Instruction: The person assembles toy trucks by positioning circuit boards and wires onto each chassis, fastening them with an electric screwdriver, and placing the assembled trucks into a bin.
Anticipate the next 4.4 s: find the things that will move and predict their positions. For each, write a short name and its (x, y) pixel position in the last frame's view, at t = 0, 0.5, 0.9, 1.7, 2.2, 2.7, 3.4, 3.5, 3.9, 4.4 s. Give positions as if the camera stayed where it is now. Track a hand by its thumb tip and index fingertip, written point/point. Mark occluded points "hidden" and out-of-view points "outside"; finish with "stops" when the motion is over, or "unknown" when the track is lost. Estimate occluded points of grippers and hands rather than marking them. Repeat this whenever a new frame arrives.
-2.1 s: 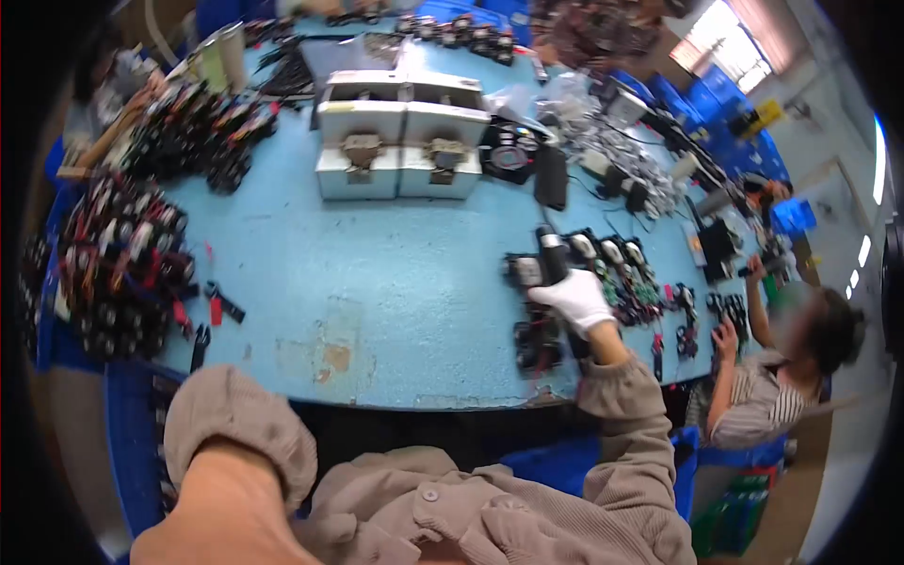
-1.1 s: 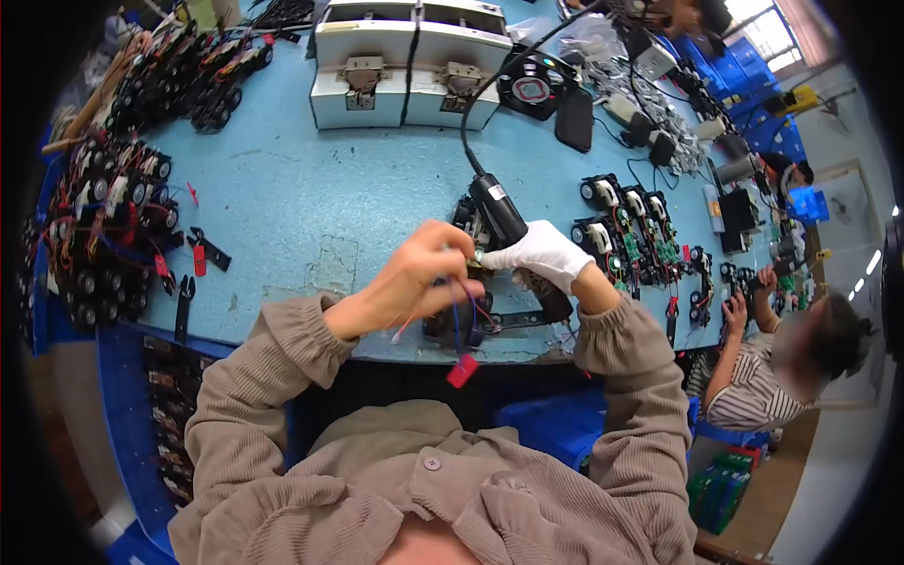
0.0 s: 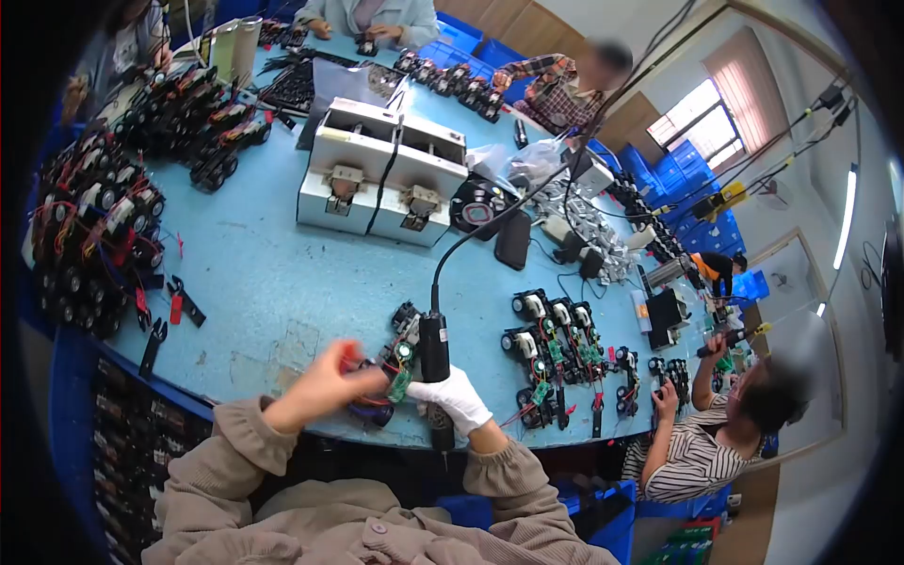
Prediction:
black electric screwdriver: (436, 374) (417, 332) (413, 338) (387, 358) (371, 350) (363, 323) (424, 333) (426, 341) (463, 338) (434, 336)
black toy truck chassis with circuit board and wires: (391, 364) (393, 333) (368, 357) (346, 376) (332, 364) (328, 364) (329, 358) (331, 359) (332, 356) (341, 352)
left hand: (370, 367)/(352, 338) (380, 383)/(369, 341) (292, 280)/(304, 240) (324, 354)/(323, 321) (317, 330)/(314, 323) (307, 338)/(303, 327) (327, 378)/(334, 377) (329, 382)/(335, 379) (332, 337)/(342, 339) (335, 364)/(338, 356)
right hand: (407, 386)/(413, 376) (395, 350)/(405, 312) (385, 367)/(390, 346) (360, 385)/(370, 375) (345, 374)/(354, 362) (340, 338)/(360, 322) (392, 340)/(402, 330) (394, 348)/(406, 336) (510, 334)/(467, 308) (463, 349)/(424, 319)

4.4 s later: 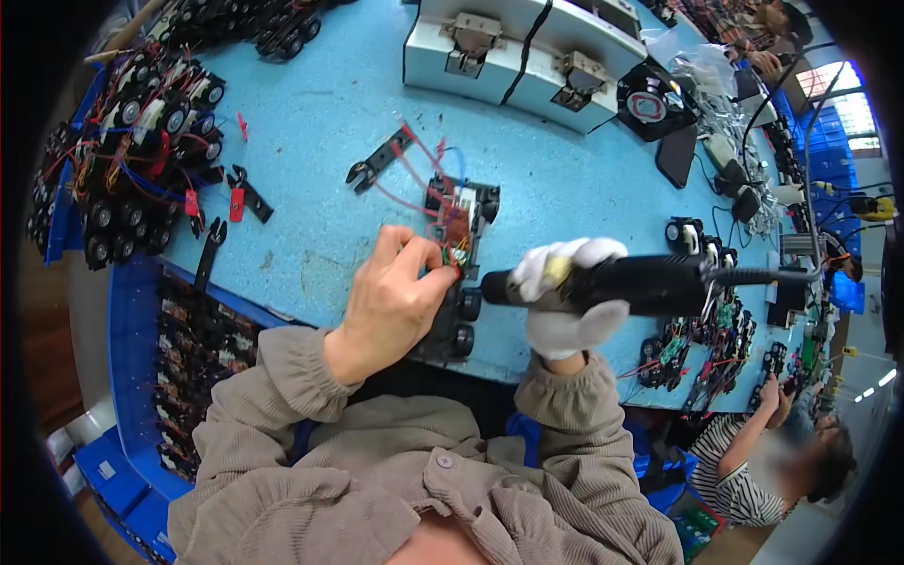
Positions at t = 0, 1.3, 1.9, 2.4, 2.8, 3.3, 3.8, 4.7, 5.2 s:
black electric screwdriver: (600, 287) (719, 141) (666, 122) (594, 238) (562, 220) (522, 239) (689, 72) (552, 234) (497, 184)
black toy truck chassis with circuit board and wires: (452, 268) (451, 259) (453, 253) (449, 258) (447, 258) (449, 257) (443, 240) (442, 265) (427, 260)
left hand: (442, 282)/(448, 274) (450, 266)/(420, 250) (450, 264)/(422, 249) (451, 265)/(427, 249) (450, 269)/(426, 248) (448, 269)/(427, 240) (449, 246)/(436, 199) (464, 195)/(459, 185) (441, 204)/(438, 195)
right hand: (638, 323)/(588, 253) (781, 150)/(720, 110) (716, 108)/(654, 94) (702, 294)/(585, 201) (665, 248)/(529, 195) (543, 334)/(492, 220) (733, 68)/(682, 51) (631, 258)/(526, 196) (483, 194)/(449, 186)

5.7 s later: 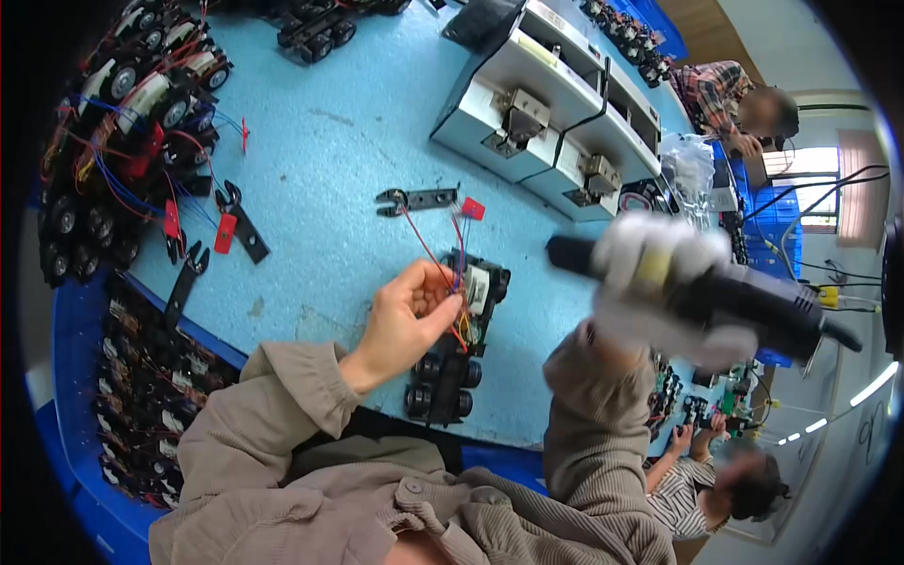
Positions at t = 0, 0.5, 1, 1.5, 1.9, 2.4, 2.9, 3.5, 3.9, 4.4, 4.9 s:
black electric screwdriver: (685, 290) (648, 148) (678, 401) (628, 361) (617, 359) (678, 236) (682, 194) (634, 384) (628, 388) (619, 453) (675, 351)
black toy truck chassis with circuit board and wires: (456, 339) (454, 342) (453, 344) (453, 343) (454, 344) (453, 347) (455, 344) (449, 343) (452, 344) (447, 342) (367, 27)
left hand: (455, 301)/(453, 288) (459, 316)/(452, 296) (472, 369)/(474, 326) (468, 370)/(473, 324) (468, 368)/(473, 324) (469, 367)/(472, 323) (467, 368)/(474, 321) (459, 368)/(479, 324) (456, 366)/(476, 321) (471, 380)/(477, 301) (413, 17)/outside
right hand: (729, 348)/(675, 276) (710, 154)/(643, 126) (743, 444)/(700, 406) (693, 417)/(638, 343) (683, 412)/(601, 337) (741, 279)/(668, 206) (767, 206)/(693, 162) (695, 430)/(640, 369) (679, 443)/(610, 371) (596, 513)/(572, 409) (712, 349)/(661, 343)

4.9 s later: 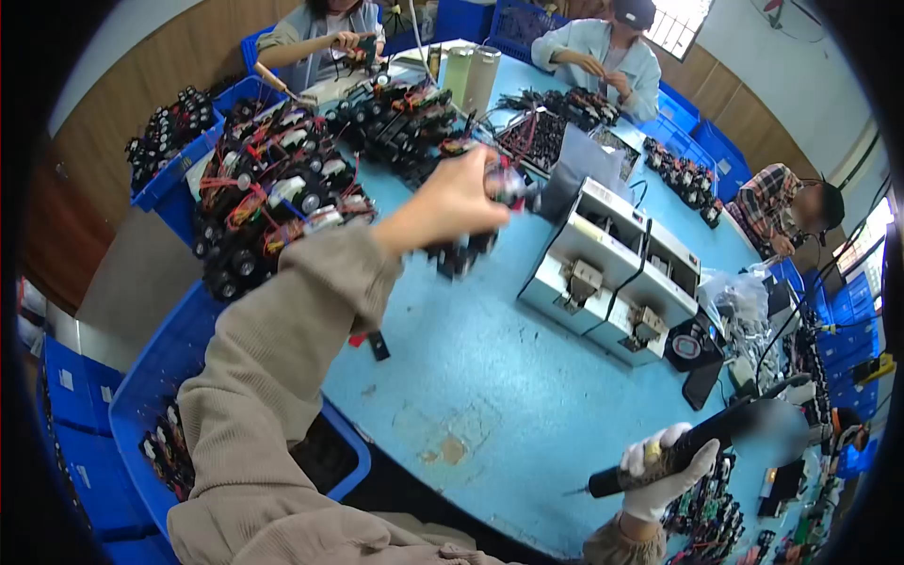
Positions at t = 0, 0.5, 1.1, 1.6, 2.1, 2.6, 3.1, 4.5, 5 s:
black electric screwdriver: (685, 449) (720, 478) (659, 501) (608, 478) (566, 453) (552, 449) (551, 401) (635, 458) (565, 450)
black toy truck chassis with circuit board and wires: (473, 212) (444, 167) (465, 202) stops
black toy truck chassis with circuit board and wires: hidden (666, 494) (641, 517) (569, 494) (515, 465) (495, 447) (491, 443) (511, 441) (507, 443)
left hand: (498, 216)/(489, 162) (448, 142)/(455, 122) (599, 331)/(636, 308) (539, 533)/(568, 536) (508, 375)/(512, 371) (464, 461)/(473, 425) (461, 357)/(480, 334) (497, 430)/(503, 432) (522, 391)/(533, 397)
right hand: (721, 443)/(672, 443) (724, 466)/(704, 470) (654, 503)/(664, 500) (578, 494)/(582, 483) (540, 455)/(541, 445) (504, 465)/(529, 443) (516, 411)/(535, 403) (647, 459)/(628, 439) (555, 461)/(534, 435)

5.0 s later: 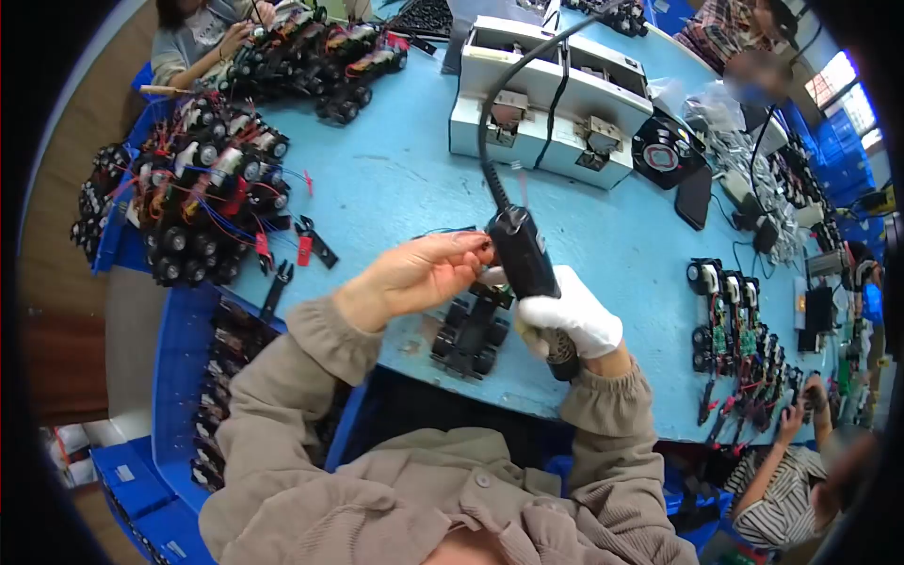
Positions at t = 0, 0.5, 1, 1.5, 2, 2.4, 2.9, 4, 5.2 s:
black electric screwdriver: (535, 287) (577, 262) (645, 278) (670, 109) (639, 280) (585, 258) (565, 293) (592, 266) (563, 189)
black toy truck chassis with circuit board and wires: (479, 304) (494, 291) (499, 277) (501, 289) (497, 301) (493, 300) (493, 294) (486, 302) (485, 299)
left hand: (465, 234)/(482, 238) (482, 294)/(484, 286) (492, 278)/(479, 263) (501, 297)/(488, 265) (499, 306)/(490, 268) (500, 305)/(489, 269) (498, 309)/(479, 273) (503, 246)/(496, 241) (487, 263)/(491, 255)
right hand: (523, 301)/(496, 281) (583, 237)/(549, 241) (669, 287)/(629, 258) (668, 74)/(650, 90) (732, 292)/(643, 243) (642, 257)/(571, 230) (582, 351)/(542, 275) (675, 286)/(581, 238) (633, 175)/(545, 177)

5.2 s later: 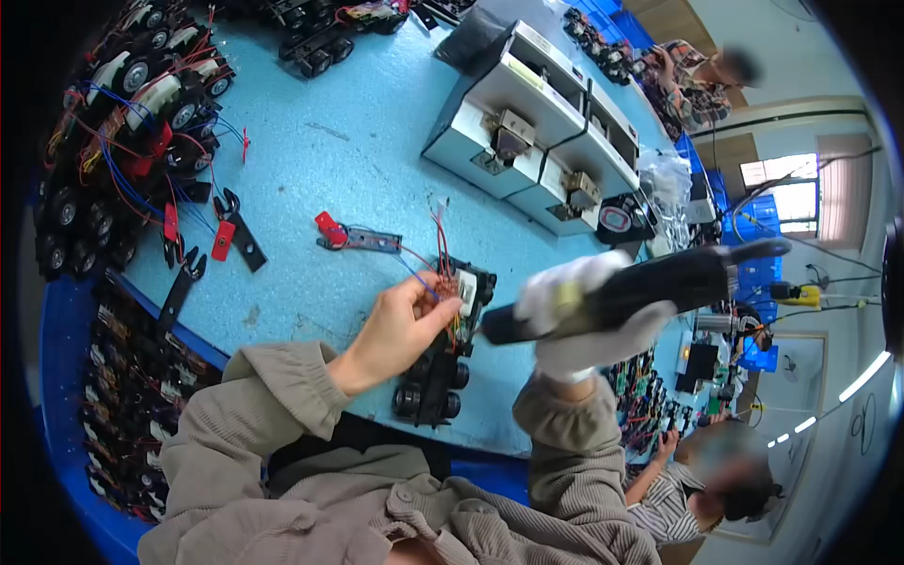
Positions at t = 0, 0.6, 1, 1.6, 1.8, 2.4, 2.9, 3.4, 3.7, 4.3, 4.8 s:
black electric screwdriver: (610, 299) (624, 164) (670, 370) (615, 379) (609, 363) (602, 332) (603, 92) (664, 333) (625, 371) (621, 382) (628, 404)
black toy truck chassis with circuit board and wires: (444, 343) (444, 339) (446, 349) (447, 352) (446, 349) (443, 345) (445, 338) (448, 347) (451, 349) (447, 351) (400, 334)
left hand: (454, 307)/(455, 294) (449, 311)/(460, 286) (460, 368)/(464, 325) (460, 361)/(463, 320) (462, 364)/(463, 319) (462, 363)/(463, 317) (465, 365)/(464, 314) (454, 365)/(464, 315) (451, 362)/(465, 316) (456, 367)/(468, 321) (427, 345)/(421, 267)
right hand: (678, 318)/(594, 278) (662, 158)/(604, 130) (744, 412)/(700, 364) (685, 430)/(637, 365) (674, 416)/(625, 345) (667, 373)/(582, 305) (646, 83)/(599, 72) (751, 351)/(702, 326) (692, 408)/(641, 357) (642, 426)/(585, 364) (667, 419)/(614, 383)

